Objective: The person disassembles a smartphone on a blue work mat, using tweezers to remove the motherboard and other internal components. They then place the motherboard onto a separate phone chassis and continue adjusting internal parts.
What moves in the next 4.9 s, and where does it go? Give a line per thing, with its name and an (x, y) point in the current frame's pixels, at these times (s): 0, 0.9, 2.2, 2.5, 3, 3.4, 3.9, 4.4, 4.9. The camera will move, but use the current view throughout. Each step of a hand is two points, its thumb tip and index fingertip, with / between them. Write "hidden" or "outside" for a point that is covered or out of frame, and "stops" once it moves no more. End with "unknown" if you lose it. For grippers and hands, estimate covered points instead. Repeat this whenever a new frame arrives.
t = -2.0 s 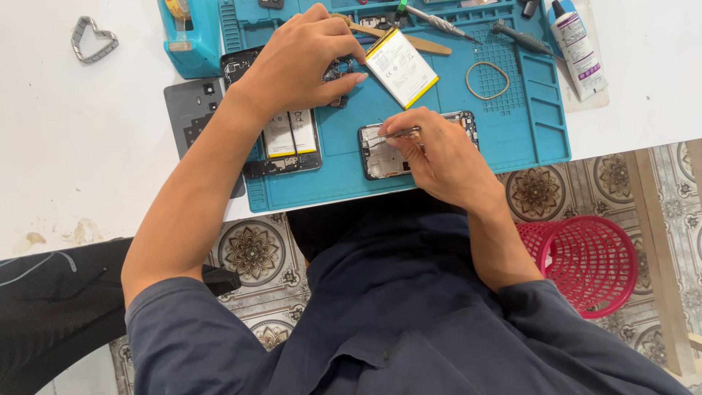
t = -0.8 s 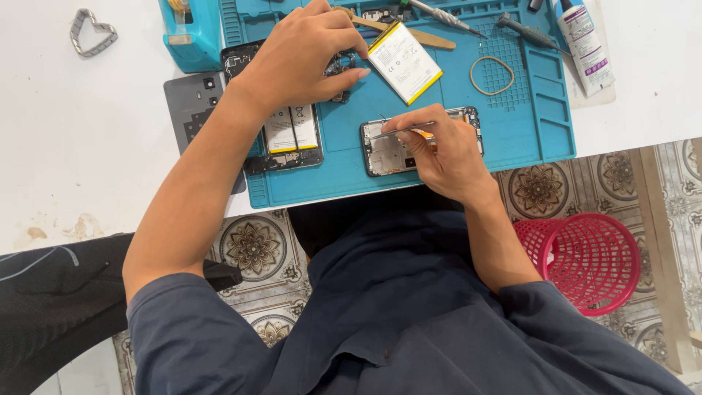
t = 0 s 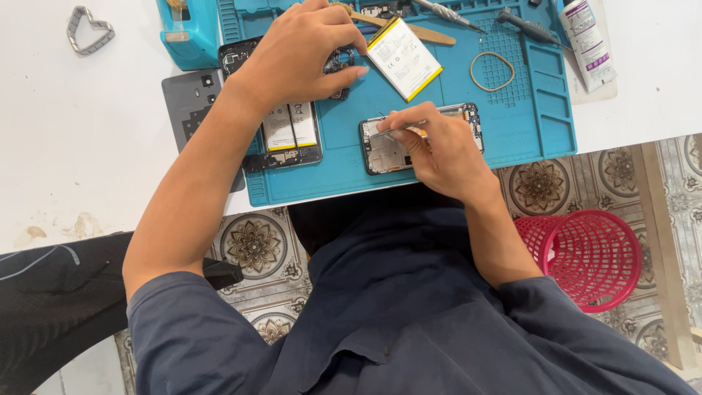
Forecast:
left hand: (363, 77)/(356, 53) (354, 144)/(370, 63) stops

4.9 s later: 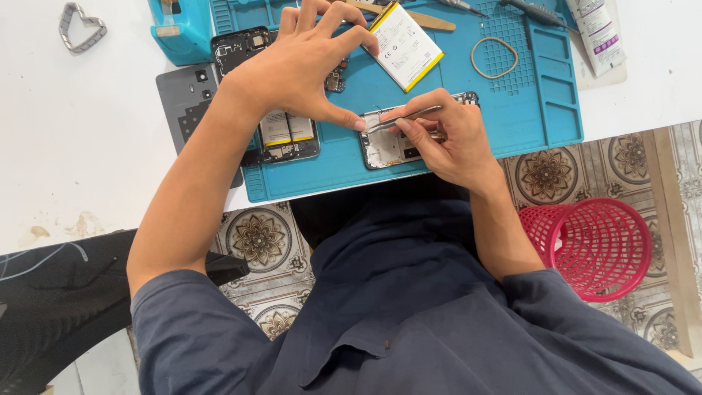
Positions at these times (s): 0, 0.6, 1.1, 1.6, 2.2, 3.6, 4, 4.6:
curved metal tweezers: (404, 118) (407, 115) (439, 100) (442, 96) (444, 92) (498, 90) (497, 91) (491, 93)
blue phone motherboard: (336, 76) (336, 76) (336, 76) (336, 76) (333, 60) (361, 139) (360, 138) (362, 132)
left hand: (358, 134)/(368, 52) (365, 123)/(367, 52) (362, 138)/(370, 55) (355, 109)/(354, 27) (337, 75)/(325, 38) (342, 132)/(341, 115) (344, 137)/(353, 106) (333, 168)/(361, 104)
right hand: (401, 121)/(408, 111) (404, 115)/(407, 106) (438, 94)/(446, 87) (439, 90)/(448, 81) (448, 85)/(452, 77) (518, 77)/(508, 73) (516, 77)/(505, 73) (509, 78)/(499, 77)

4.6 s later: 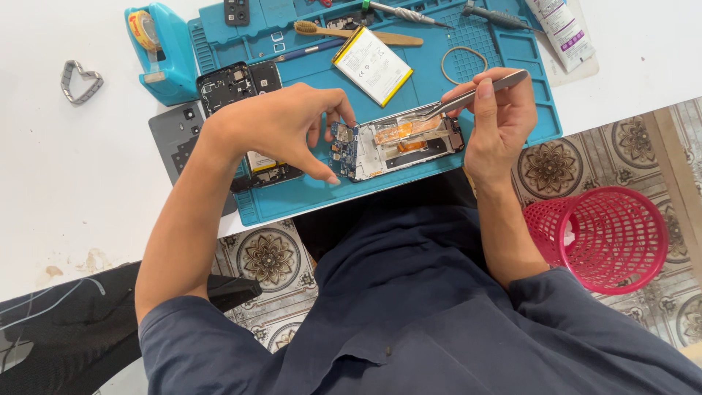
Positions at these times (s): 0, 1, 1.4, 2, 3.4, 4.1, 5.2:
curved metal tweezers: (472, 97) (427, 143) (411, 140) (398, 138) (398, 140) (403, 134) (378, 156)
blue phone motherboard: (344, 149) (377, 146) (368, 150) (362, 150) stops
left hand: (327, 185)/(349, 120) (373, 181)/(387, 106) (364, 117)/(355, 90) (367, 124)/(357, 111) (359, 159)/(379, 126) (361, 160)/(376, 125) (351, 137)/(359, 97)
right hand: (487, 81)/(478, 81) (400, 146)/(405, 156) (391, 144)/(412, 158) (382, 142)/(401, 151) (386, 146)/(382, 128) (389, 136)/(392, 130) (392, 154)/(374, 140)

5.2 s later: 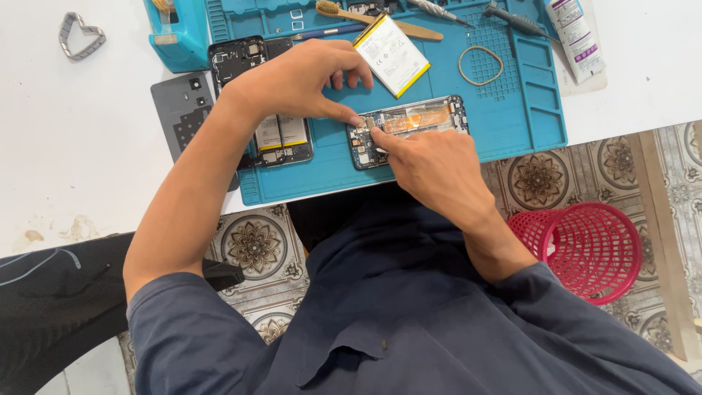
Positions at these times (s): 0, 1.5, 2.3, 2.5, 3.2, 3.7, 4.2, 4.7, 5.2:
curved metal tweezers: (381, 150) (457, 79) (430, 91) (426, 90) (419, 71) (420, 73) (441, 90) (432, 88) (428, 89)
blue phone motherboard: (367, 140) (366, 124) (368, 123) (365, 132) (332, 39) (350, 55) (347, 59) stops
phone chassis with orange flex cables: (408, 133) (409, 128) (409, 128) (409, 134) (354, 94) (362, 104) stops
left hand: (355, 128)/(366, 89) (363, 120)/(369, 86) (370, 116)/(365, 93) (372, 121)/(361, 101) (345, 25)/(350, 27) (365, 49)/(373, 37) (372, 61)/(369, 47) stops
right hand: (394, 150)/(378, 133) (448, 83)/(443, 64) (420, 121)/(405, 96) (417, 120)/(405, 99) (424, 83)/(415, 49) (415, 76)/(422, 58) (445, 87)/(443, 76) (430, 88)/(431, 74) (426, 90)/(426, 75)

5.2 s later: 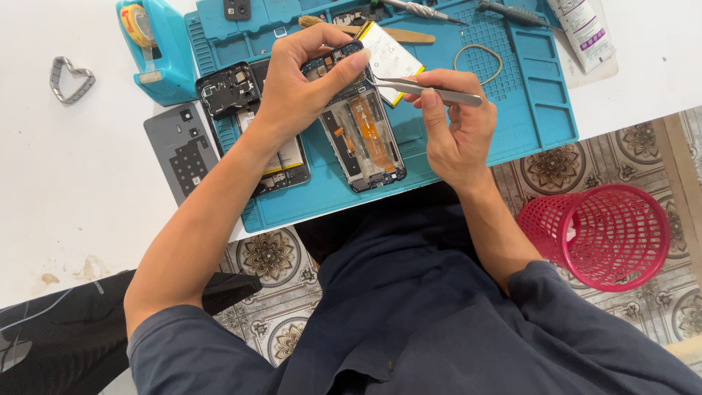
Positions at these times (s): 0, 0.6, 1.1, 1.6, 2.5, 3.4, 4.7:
curved metal tweezers: (426, 91) (422, 96) (427, 93) (413, 107) (412, 102) (413, 101) (398, 104)
right hand: (424, 92)/(423, 76) (420, 98)/(418, 82) (424, 95)/(424, 79) (403, 105)/(411, 91) (404, 101)/(411, 89) (405, 98)/(410, 88) (396, 105)/(398, 95)

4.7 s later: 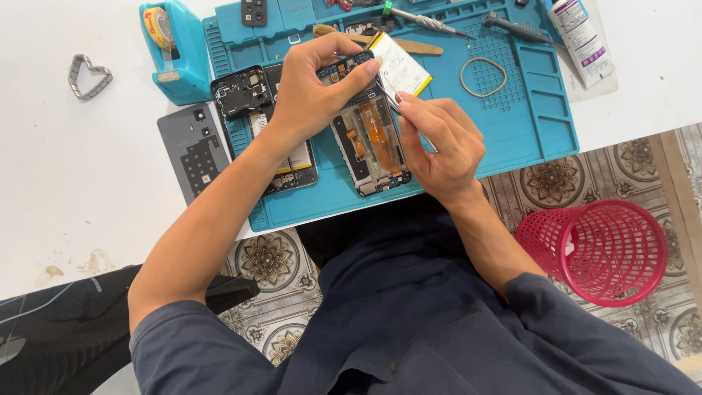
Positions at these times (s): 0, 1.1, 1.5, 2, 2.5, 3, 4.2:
curved metal tweezers: (404, 112) (414, 115) stops
right hand: (401, 113)/(404, 103) (409, 111)/(413, 102) (409, 111)/(412, 101) (409, 111)/(412, 102) (413, 107)/(416, 97) (415, 106)/(416, 93) (411, 110)/(417, 99)

